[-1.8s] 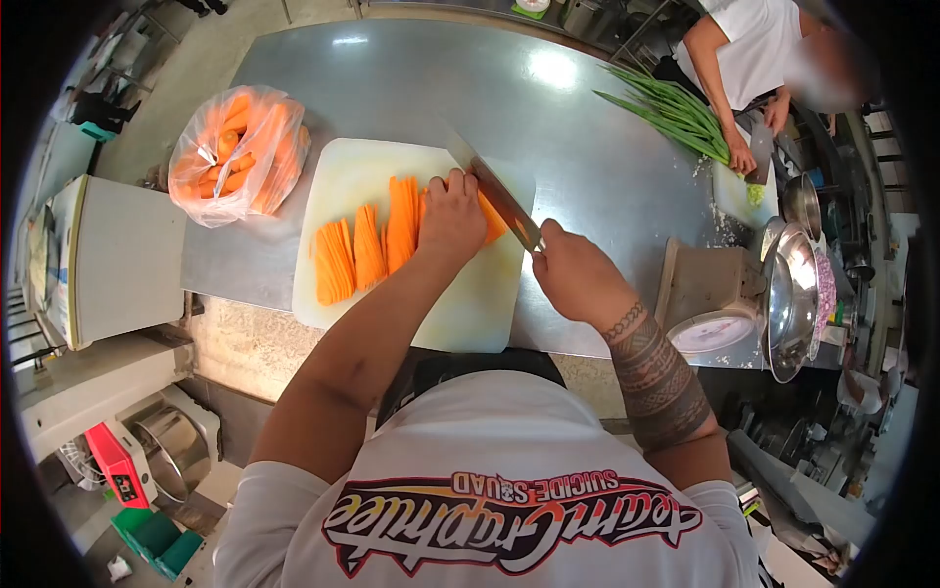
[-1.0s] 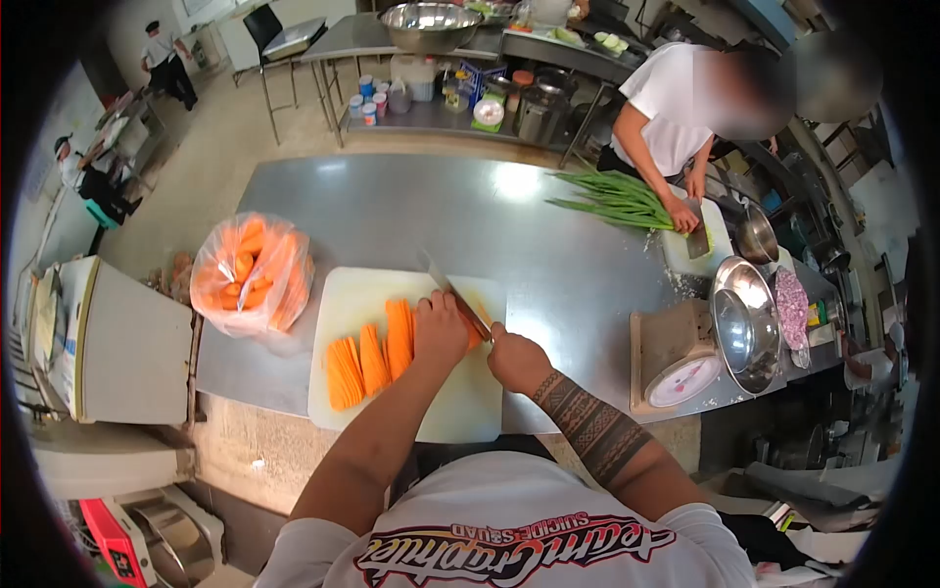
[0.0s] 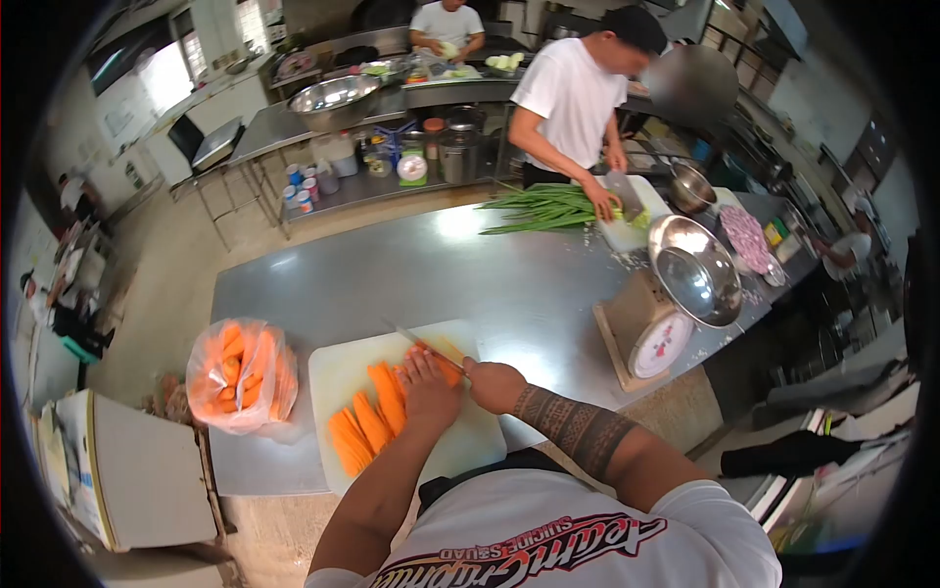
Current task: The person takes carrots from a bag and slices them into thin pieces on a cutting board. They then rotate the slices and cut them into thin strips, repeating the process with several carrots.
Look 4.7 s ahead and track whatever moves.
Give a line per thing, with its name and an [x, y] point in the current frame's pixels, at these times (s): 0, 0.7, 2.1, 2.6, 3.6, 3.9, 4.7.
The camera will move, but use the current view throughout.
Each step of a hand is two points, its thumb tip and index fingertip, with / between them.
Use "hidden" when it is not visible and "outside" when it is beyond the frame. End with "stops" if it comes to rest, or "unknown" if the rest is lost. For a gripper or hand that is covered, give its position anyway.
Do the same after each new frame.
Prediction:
left hand: [459, 382]/[424, 352] [460, 383]/[424, 353] [456, 384]/[422, 354] [457, 381]/[422, 353] [428, 370]/[418, 353] stops

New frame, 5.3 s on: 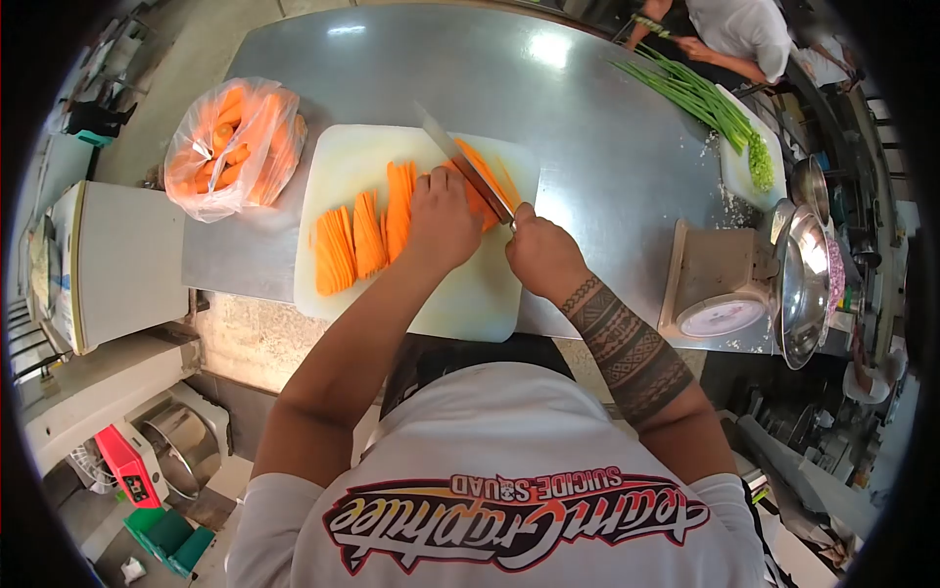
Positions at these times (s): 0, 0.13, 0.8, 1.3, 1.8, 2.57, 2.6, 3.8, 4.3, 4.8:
large kitchen knife: [474, 173] [470, 173] [462, 174] [459, 181] [456, 180] [449, 182] [451, 182] [454, 199] [444, 187] [444, 190]
left hand: [475, 214]/[459, 177] [477, 234]/[460, 187] [472, 232]/[454, 189] [471, 236]/[454, 194] [472, 235]/[453, 196] [472, 241]/[451, 200] [472, 241]/[450, 200] [454, 236]/[448, 213] [463, 239]/[450, 214] [465, 242]/[451, 218]
right hand: [521, 242]/[526, 231] [520, 241]/[525, 230] [515, 241]/[520, 227] [516, 251]/[518, 237] [514, 251]/[518, 234] [508, 243]/[512, 232] [508, 243]/[512, 230] [507, 267]/[512, 252] [496, 249]/[503, 233] [495, 258]/[500, 241]

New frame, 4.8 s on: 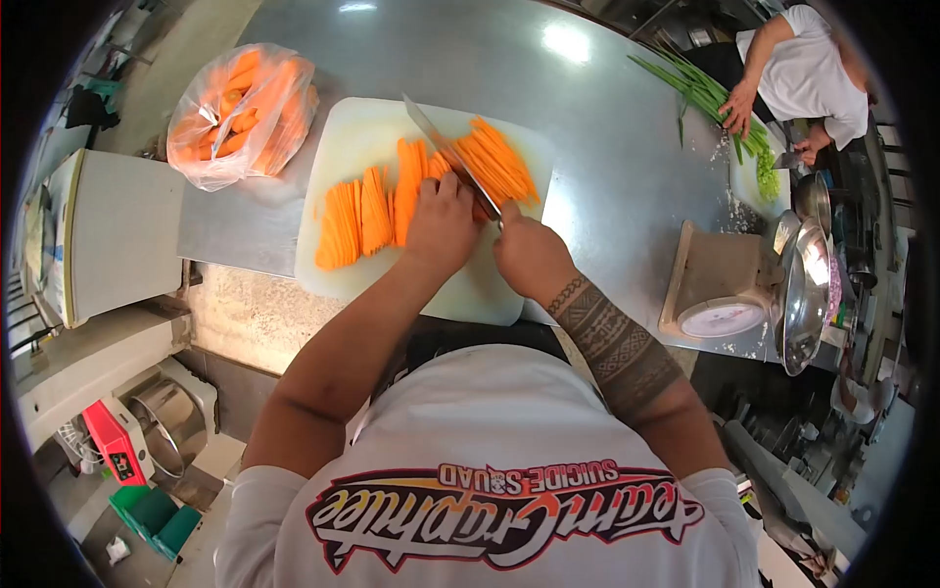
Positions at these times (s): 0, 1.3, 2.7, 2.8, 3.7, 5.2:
left hand: [477, 224]/[464, 199] [457, 198]/[448, 175] [445, 201]/[439, 180] stops
right hand: [508, 242]/[514, 225] [499, 234]/[506, 219] [491, 245]/[498, 232] [489, 245]/[496, 230] [494, 253]/[498, 241] [492, 255]/[499, 240]

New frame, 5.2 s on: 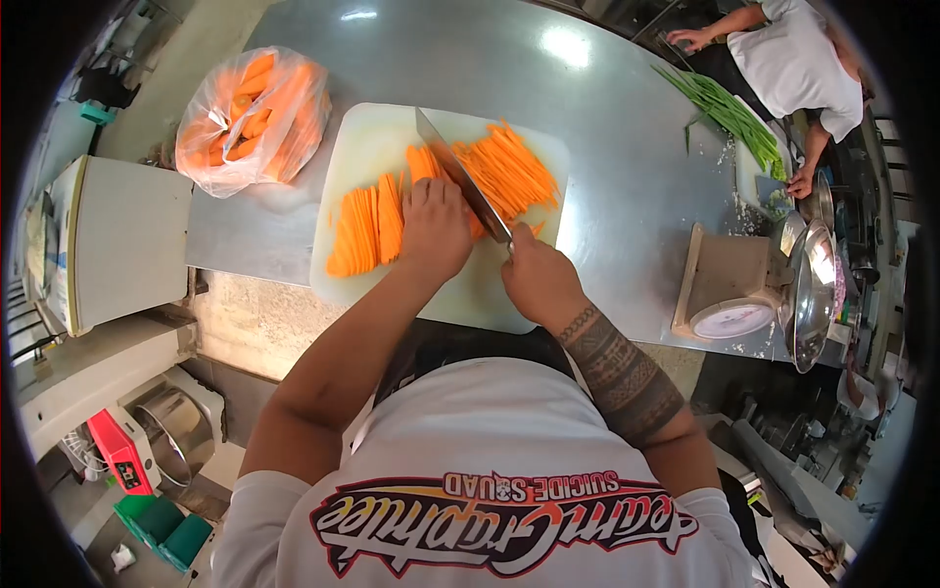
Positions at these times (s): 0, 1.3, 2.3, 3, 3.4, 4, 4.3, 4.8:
large kitchen knife: [470, 187] [456, 189] [449, 183] [471, 189] [476, 194] [474, 196] [472, 194] [466, 192]
left hand: [465, 214]/[454, 192] [449, 237]/[451, 214] [459, 241]/[449, 204] [469, 247]/[460, 195] [470, 247]/[457, 195] unknown
right hand: [514, 261]/[521, 246] [503, 267]/[510, 251] [489, 263]/[498, 250] [502, 274]/[507, 249] [507, 274]/[515, 254] [512, 276]/[519, 260] [512, 277]/[519, 256] [490, 272]/[508, 262]

